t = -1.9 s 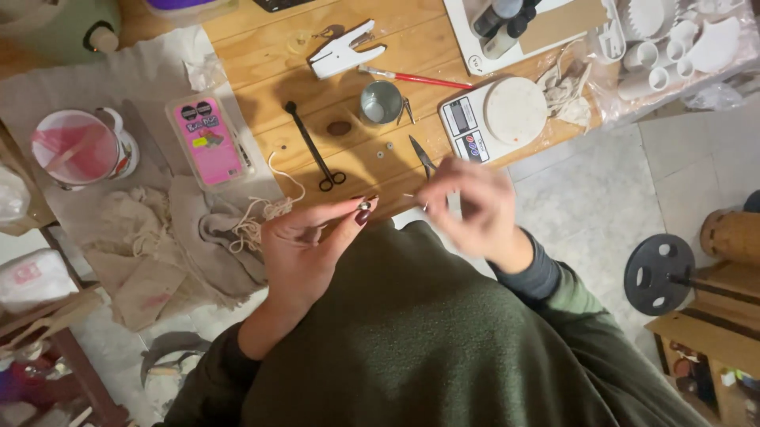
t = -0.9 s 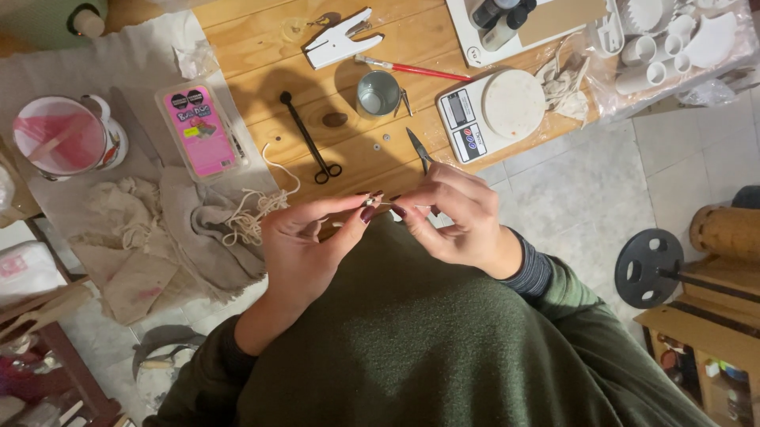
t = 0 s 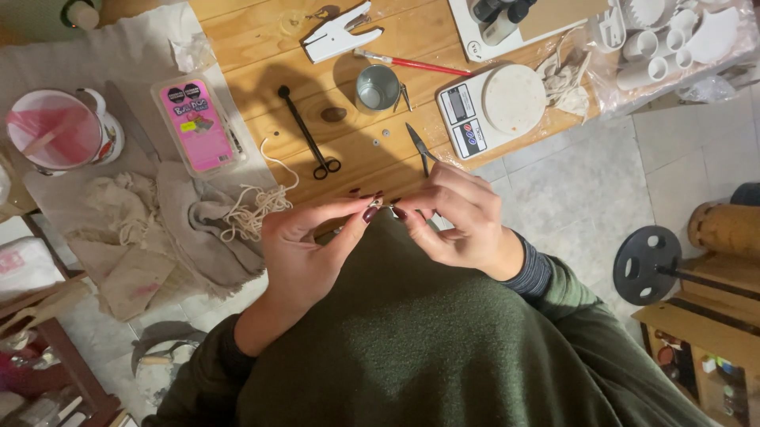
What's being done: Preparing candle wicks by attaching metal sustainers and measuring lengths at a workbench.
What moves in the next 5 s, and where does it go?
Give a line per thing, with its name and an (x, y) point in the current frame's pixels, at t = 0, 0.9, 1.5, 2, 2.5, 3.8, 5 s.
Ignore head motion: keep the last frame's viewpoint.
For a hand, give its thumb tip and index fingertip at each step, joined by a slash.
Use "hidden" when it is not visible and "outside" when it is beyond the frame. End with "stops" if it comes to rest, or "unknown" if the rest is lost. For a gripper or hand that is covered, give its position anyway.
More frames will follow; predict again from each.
short white wick with metal sustainer: (376, 204) (373, 199) (372, 213) (375, 210) (366, 191) (375, 209) (381, 207)

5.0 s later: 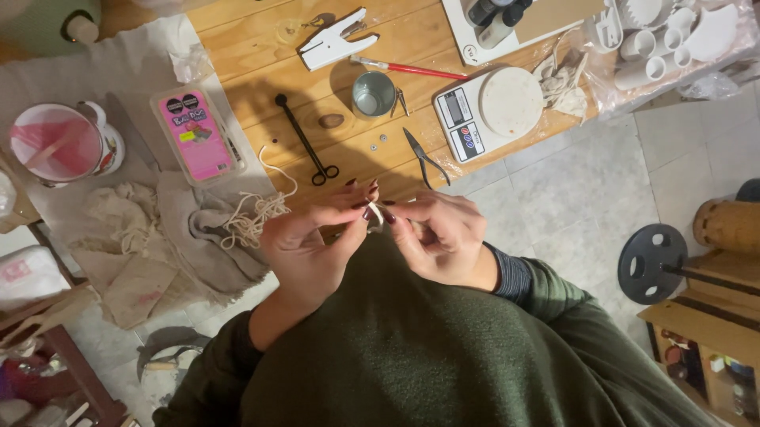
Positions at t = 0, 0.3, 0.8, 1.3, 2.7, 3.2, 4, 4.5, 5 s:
short white wick with metal sustainer: (376, 213) (372, 214) (361, 226) (361, 240) (364, 250) (364, 254) (361, 238) (381, 244) (392, 194)
left hand: (361, 213)/(359, 210) (358, 210)/(354, 207) (348, 221)/(351, 221) (350, 231)/(351, 234) (354, 237)/(354, 238) (356, 240)/(357, 241) (354, 229)/(366, 229) (379, 231)/(386, 225) (376, 229)/(386, 214)
right hand: (390, 212)/(395, 209) (391, 208)/(397, 207) (371, 163)/(369, 156) (382, 156)/(378, 148) (384, 246)/(375, 238) (386, 242)/(381, 239) (395, 195)/(374, 190) (399, 218)/(395, 221) (415, 139)/(405, 140)

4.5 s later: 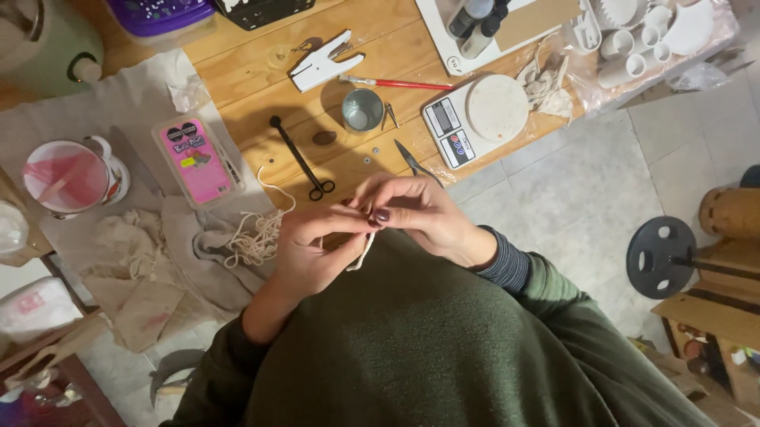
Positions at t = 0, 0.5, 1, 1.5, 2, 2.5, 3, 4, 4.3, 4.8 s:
short white wick with metal sustainer: (367, 243) (374, 195) (371, 183) (365, 196) (370, 179) (368, 179) (364, 181) (339, 221) (344, 229) (358, 251)
needle-nose pliers: (411, 161) (411, 161) (411, 161) (411, 161) (411, 161) (411, 161) (411, 161) (411, 157) (438, 148) (417, 276)
left hand: (365, 231)/(371, 225) (362, 230)/(370, 214) (363, 237)/(367, 215) (366, 231)/(366, 208) (371, 241)/(375, 220) (368, 233)/(372, 219) (363, 230)/(366, 222) (331, 243)/(328, 245) (340, 266)/(335, 261) (339, 310)/(346, 288)
right hand: (381, 217)/(378, 219) (391, 142)/(382, 144) (389, 131)/(363, 129) (397, 188)/(388, 185) (377, 200)/(366, 203) (376, 197)/(364, 205) (371, 199)/(360, 206) (421, 166)/(425, 164) (434, 168)/(437, 168) (442, 276)/(419, 241)

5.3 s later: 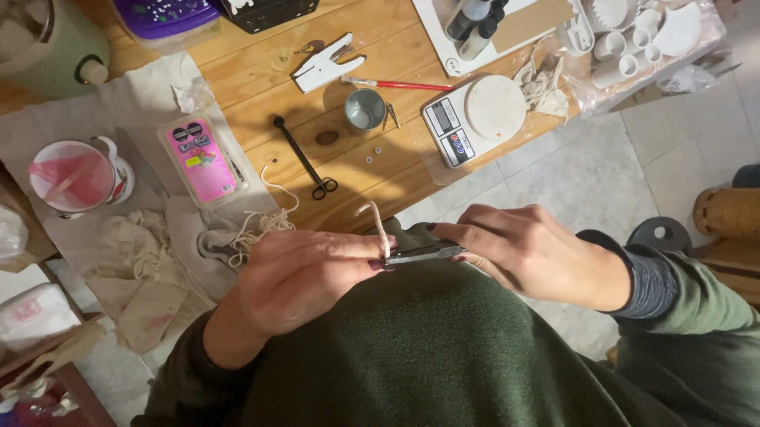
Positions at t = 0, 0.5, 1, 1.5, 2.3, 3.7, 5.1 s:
short white wick with metal sustainer: (379, 225) (375, 230) (377, 232) (378, 234) (379, 235) (361, 220) (372, 126)
needle-nose pliers: (436, 250) (434, 251) (435, 253) (436, 255) (437, 256) (423, 169) hidden
left hand: (369, 274)/(367, 256) (374, 271)/(368, 258) (376, 273)/(371, 261) (379, 276)/(372, 267) (374, 273)/(370, 265) (366, 248)/(359, 240) (353, 138)/(350, 128)
right hand: (457, 260)/(437, 231) (458, 261)/(447, 232) (460, 262)/(454, 238) (458, 265)/(454, 239) (459, 264)/(459, 243) (433, 181)/(436, 176) (389, 136)/(389, 129)

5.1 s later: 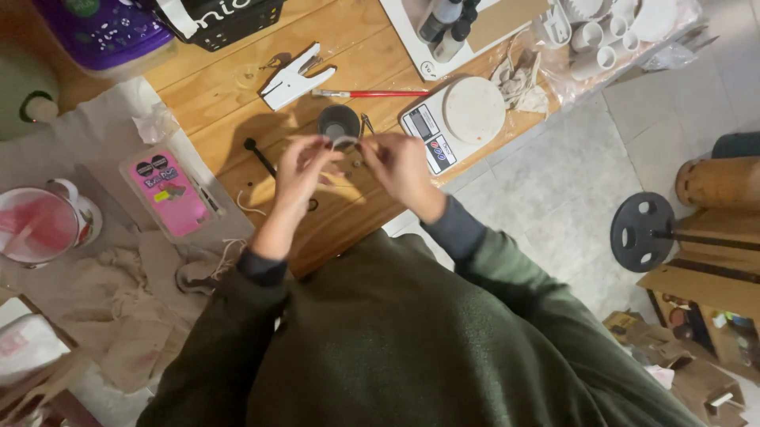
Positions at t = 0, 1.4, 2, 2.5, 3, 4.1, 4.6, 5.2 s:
small gray metal cup: (338, 123) outside (359, 9) (359, 9) (359, 9) hidden hidden hidden
clear drinking glass: hidden outside outside outside outside (325, 128) (325, 128) (330, 124)
tangled bundle of white wick string: (228, 261) (228, 261) (228, 261) (228, 261) (228, 261) (229, 263) (228, 261) (276, 253)
left hand: (324, 153)/(320, 143) (272, 233)/(283, 236) unknown
right hand: (362, 150)/(362, 143) (340, 13)/outside outside outside outside (336, 180)/(339, 171) (324, 189)/(314, 191) (347, 183)/(343, 176)

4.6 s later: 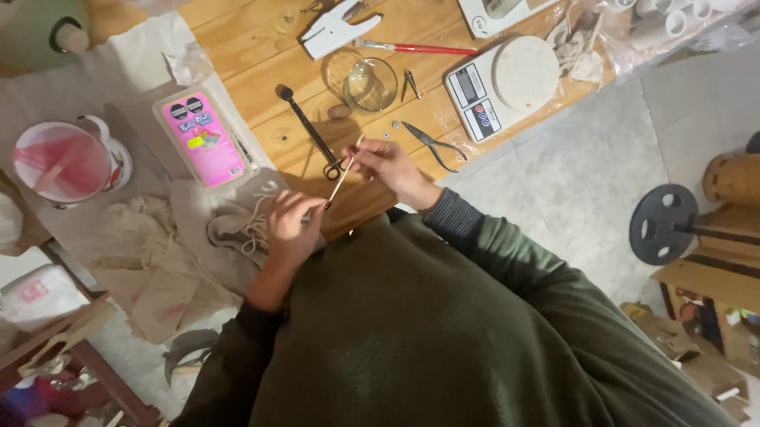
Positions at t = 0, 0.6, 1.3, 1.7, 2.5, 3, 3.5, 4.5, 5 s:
clear drinking glass: (369, 85) (371, 80) (347, 164) (344, 168) (353, 143) (351, 164) (352, 163) (356, 156) (357, 157)
tangled bundle of white wick string: (258, 221) (310, 216) (303, 213) (294, 228) (310, 215) (273, 206) (275, 208) (301, 215) (304, 214)
left hand: (322, 205)/(322, 204) (366, 104)/(364, 106) (344, 137)/(349, 138) (329, 186)/(342, 150) (349, 151)/(354, 150) (357, 166)/(362, 166) (346, 156)/(354, 163) (337, 147)/(350, 154) (339, 147)/(353, 155)
right hand: (359, 151)/(348, 153) (385, 146)/(381, 138) (357, 139)/(364, 134) (364, 133)/(371, 129) (404, 178)/(401, 171) (362, 163)/(366, 161) (368, 174)/(369, 165) (391, 179)/(391, 174) (389, 182)/(390, 176)

